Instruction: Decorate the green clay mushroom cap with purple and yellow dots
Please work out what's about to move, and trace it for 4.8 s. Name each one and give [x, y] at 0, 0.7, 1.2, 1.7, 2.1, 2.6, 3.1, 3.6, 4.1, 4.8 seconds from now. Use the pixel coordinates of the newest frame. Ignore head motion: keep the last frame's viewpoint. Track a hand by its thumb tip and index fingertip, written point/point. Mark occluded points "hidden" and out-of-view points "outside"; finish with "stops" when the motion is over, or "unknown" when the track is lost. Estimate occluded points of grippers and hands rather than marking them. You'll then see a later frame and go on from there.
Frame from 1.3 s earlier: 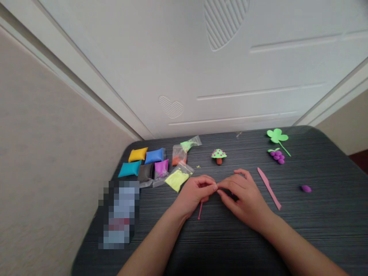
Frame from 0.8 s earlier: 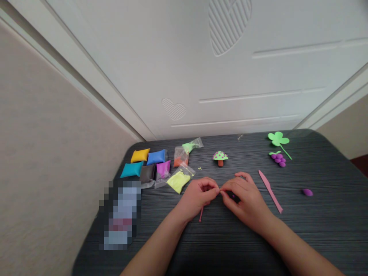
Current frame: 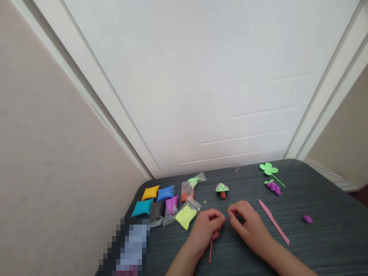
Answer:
left hand: [225, 217]/[225, 223] [227, 220]/[228, 216] [227, 220]/[229, 218] [228, 222]/[226, 217] [227, 222]/[230, 220] [245, 231]/[246, 232] [221, 173]/[223, 171] [237, 197]/[238, 199] [242, 217]/[240, 219] [222, 168]/[230, 171]
right hand: [232, 214]/[230, 217] [233, 216]/[231, 208] [232, 216]/[230, 210] [236, 212]/[232, 208] [242, 204]/[241, 203] [244, 201]/[245, 201] [225, 168]/[220, 181] [239, 158]/[238, 159] [255, 147]/[251, 157] [234, 170]/[237, 165]

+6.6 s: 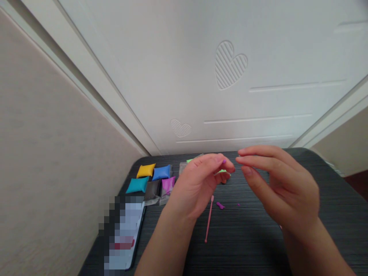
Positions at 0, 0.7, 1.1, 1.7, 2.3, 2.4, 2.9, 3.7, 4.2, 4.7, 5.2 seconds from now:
tiny purple clay dot: [224, 161] [229, 161] hidden hidden hidden hidden hidden [231, 162] [229, 158] [228, 155] [226, 153]
left hand: [223, 158]/[232, 166] [225, 159]/[233, 162] [217, 153]/[224, 165] [227, 160]/[232, 159] [229, 165]/[231, 150] [229, 165]/[231, 149] [225, 159]/[230, 148] [229, 159]/[232, 147] [230, 159]/[232, 146] [223, 158]/[223, 139] [217, 152]/[217, 143]
right hand: [245, 172]/[238, 161] [245, 176]/[240, 163] [243, 174]/[237, 160] [241, 173]/[235, 159] [242, 175]/[238, 160] [242, 175]/[238, 161] [239, 178]/[235, 160] [240, 176]/[236, 159] [237, 174]/[232, 158] [234, 170]/[226, 160] [227, 159]/[222, 152]

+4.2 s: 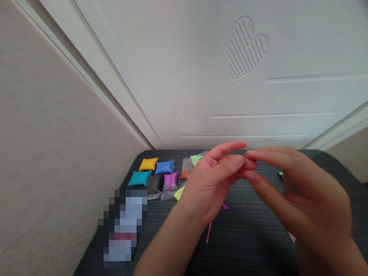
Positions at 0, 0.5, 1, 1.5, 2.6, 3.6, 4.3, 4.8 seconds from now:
bag of pale yellow clay: [179, 193] [179, 193] [179, 193] [179, 193] [179, 193] [179, 193] [179, 193] [194, 189]
tiny purple clay dot: [243, 160] [241, 158] [240, 156] [236, 160] [245, 165] [244, 168] hidden hidden
left hand: [243, 159]/[247, 144] [234, 157]/[235, 135] [226, 150]/[226, 140] [226, 149]/[226, 142] [244, 167]/[237, 144] [241, 166]/[238, 142] [186, 151]/[193, 142] [201, 192]/[192, 177]
right hand: [251, 177]/[248, 158] [246, 172]/[237, 160] [237, 158]/[232, 149] [233, 161]/[227, 154] [250, 178]/[241, 160] [249, 180]/[242, 162] [243, 205]/[237, 199] [238, 207]/[231, 202]

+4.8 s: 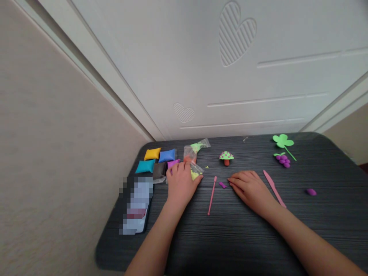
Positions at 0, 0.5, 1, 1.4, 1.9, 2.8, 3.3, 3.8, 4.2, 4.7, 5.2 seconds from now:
bag of pale yellow clay: [194, 172] [196, 172] [213, 158] [222, 124] [213, 125] [215, 129] [216, 137] [220, 137] [210, 131] stops
tiny piece of yellow clay: hidden hidden hidden hidden hidden hidden hidden hidden [247, 132] [266, 129] [268, 128]
left hand: [200, 175]/[192, 163] [200, 174]/[192, 165] [220, 168]/[211, 140] [223, 143]/[219, 125] [224, 145]/[229, 143] [213, 142]/[196, 107] [222, 148]/[219, 134] [226, 146]/[222, 134] [214, 140]/[211, 127] stops
right hand: [234, 185]/[228, 182] [238, 183]/[232, 177] [240, 154]/[228, 149] [242, 138]/[237, 141] [233, 145]/[232, 148] [236, 141]/[227, 137] [235, 148]/[230, 146] [233, 143]/[231, 147] [249, 133]/[248, 131] [262, 132]/[272, 128] [269, 124]/[269, 123]

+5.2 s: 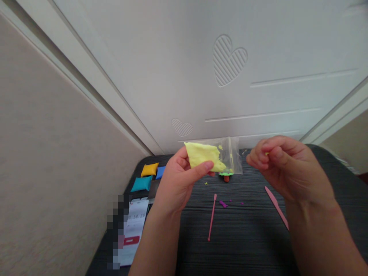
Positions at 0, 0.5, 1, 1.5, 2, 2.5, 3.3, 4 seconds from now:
bag of pale yellow clay: [209, 156] [209, 156] [202, 153] [193, 197] [193, 196] [195, 193] stops
tiny piece of yellow clay: [267, 154] [264, 147] [278, 150] [288, 146] [301, 144] [297, 143] [256, 168] [243, 165]
left hand: [213, 164]/[210, 150] [213, 164]/[210, 150] [202, 161]/[198, 144] [189, 197]/[179, 185] [190, 201]/[181, 187] [185, 198]/[176, 183] [249, 179]/[249, 162] [230, 175]/[240, 165]
right hand: [267, 150]/[267, 149] [261, 149]/[262, 140] [273, 149]/[272, 152] [286, 138]/[284, 149] [307, 139]/[300, 146] [297, 135]/[293, 147] [259, 162]/[255, 167] [245, 165]/[239, 171]

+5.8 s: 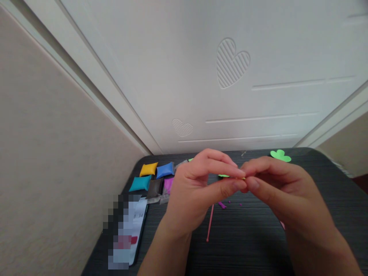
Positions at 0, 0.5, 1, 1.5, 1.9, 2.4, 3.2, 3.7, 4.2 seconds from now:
pink plastic clay knife: [282, 225] [282, 225] [275, 204] [272, 196] [258, 202] [252, 201] [258, 200] [262, 193] [263, 195]
tiny piece of yellow clay: [244, 179] [251, 171] [248, 199] stops
left hand: [242, 184]/[247, 176] [209, 158]/[215, 154] [178, 142]/[185, 145] [207, 147]/[212, 148] [211, 147]/[215, 148] [208, 149]/[214, 149] [203, 147]/[208, 148] [203, 146]/[208, 149] [199, 147]/[206, 146]
right hand: [242, 183]/[240, 177] [254, 178]/[251, 175] [254, 200]/[250, 198] [274, 202]/[275, 203] [262, 208]/[259, 205] [258, 208]/[261, 211] [263, 206]/[262, 205] [263, 203]/[258, 198] [256, 204]/[252, 200]

